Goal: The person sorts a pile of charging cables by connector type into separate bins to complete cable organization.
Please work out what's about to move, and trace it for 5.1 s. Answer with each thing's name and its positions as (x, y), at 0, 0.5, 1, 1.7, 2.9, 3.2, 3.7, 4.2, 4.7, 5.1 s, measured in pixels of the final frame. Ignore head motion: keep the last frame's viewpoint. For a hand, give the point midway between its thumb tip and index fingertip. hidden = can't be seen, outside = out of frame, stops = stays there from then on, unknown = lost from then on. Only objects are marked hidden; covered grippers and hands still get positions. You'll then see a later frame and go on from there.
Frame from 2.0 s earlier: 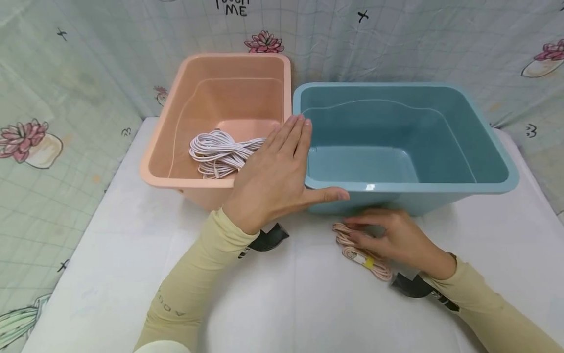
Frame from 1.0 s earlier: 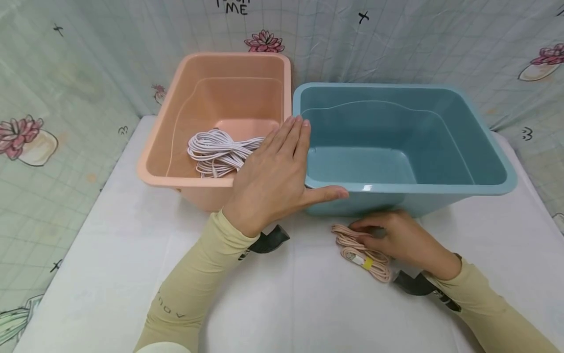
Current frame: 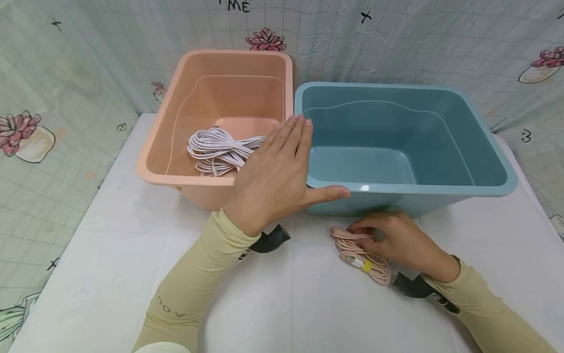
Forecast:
coiled pink cable: (352, 236) (351, 236) (351, 236) (356, 238) (377, 169) (374, 146) (371, 111) (359, 87) (345, 84) (342, 97)
right hand: (353, 238) (351, 239) (354, 240) (360, 242) (386, 177) (385, 154) (378, 115) (364, 88) (351, 85) (346, 97)

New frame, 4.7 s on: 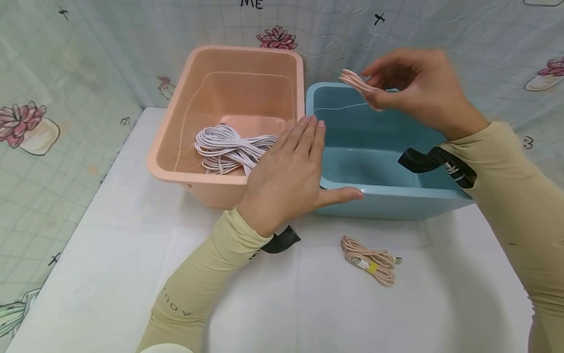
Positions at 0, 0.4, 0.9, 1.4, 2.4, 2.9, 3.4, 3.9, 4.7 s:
coiled pink cable: (360, 84) (355, 98) (356, 110) (359, 108) hidden hidden hidden hidden hidden
right hand: (366, 86) (360, 98) (358, 110) (360, 109) (364, 102) (370, 107) (379, 142) (388, 196) (371, 249)

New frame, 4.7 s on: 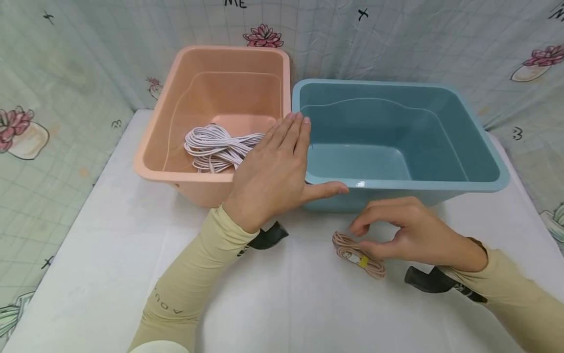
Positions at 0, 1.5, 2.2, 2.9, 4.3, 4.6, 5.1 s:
right hand: (355, 243) (341, 244) (350, 244) (349, 247) (350, 246) (351, 244) (351, 239)

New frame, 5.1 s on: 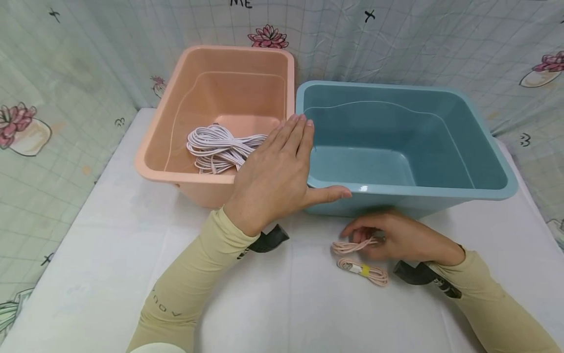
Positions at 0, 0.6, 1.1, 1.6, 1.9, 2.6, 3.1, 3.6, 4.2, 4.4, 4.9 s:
coiled pink cable: (357, 245) (354, 245) (358, 248) (364, 246) (366, 243) (362, 197) (359, 166) (354, 138) (347, 118) (343, 112) (342, 109)
right hand: (354, 243) (354, 242) (357, 244) (365, 239) (372, 231) (385, 185) (386, 157) (379, 132) (364, 116) (359, 109) (354, 108)

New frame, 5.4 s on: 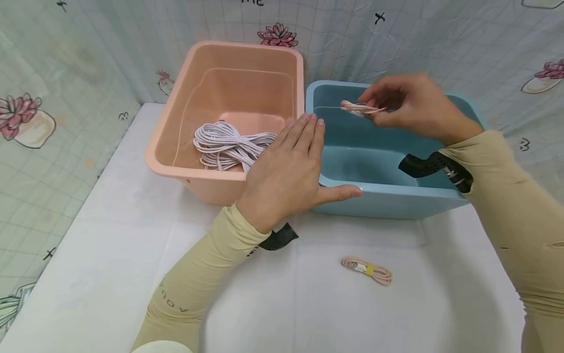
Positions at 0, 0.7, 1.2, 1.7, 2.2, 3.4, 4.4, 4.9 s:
coiled pink cable: (367, 109) (345, 169) stops
right hand: (365, 110) (367, 106) (365, 107) (363, 109) (372, 112) (380, 173) (353, 256) (353, 264)

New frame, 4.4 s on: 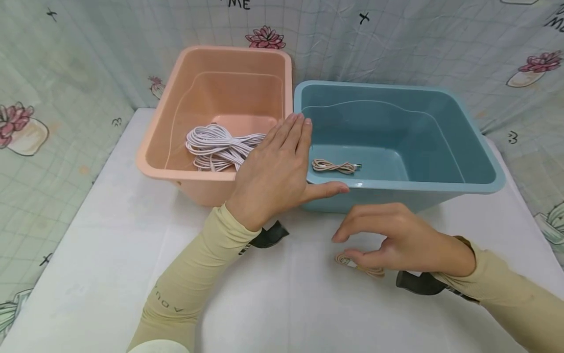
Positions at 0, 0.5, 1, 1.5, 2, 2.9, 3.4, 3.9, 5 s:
pink cable with yellow band: (358, 265) (358, 265) (358, 262) (358, 262) (359, 262) (354, 258) (349, 256) stops
right hand: (340, 251) (342, 259) (347, 260) (348, 265) (347, 264) (344, 260) (340, 258) (336, 256) (333, 259)

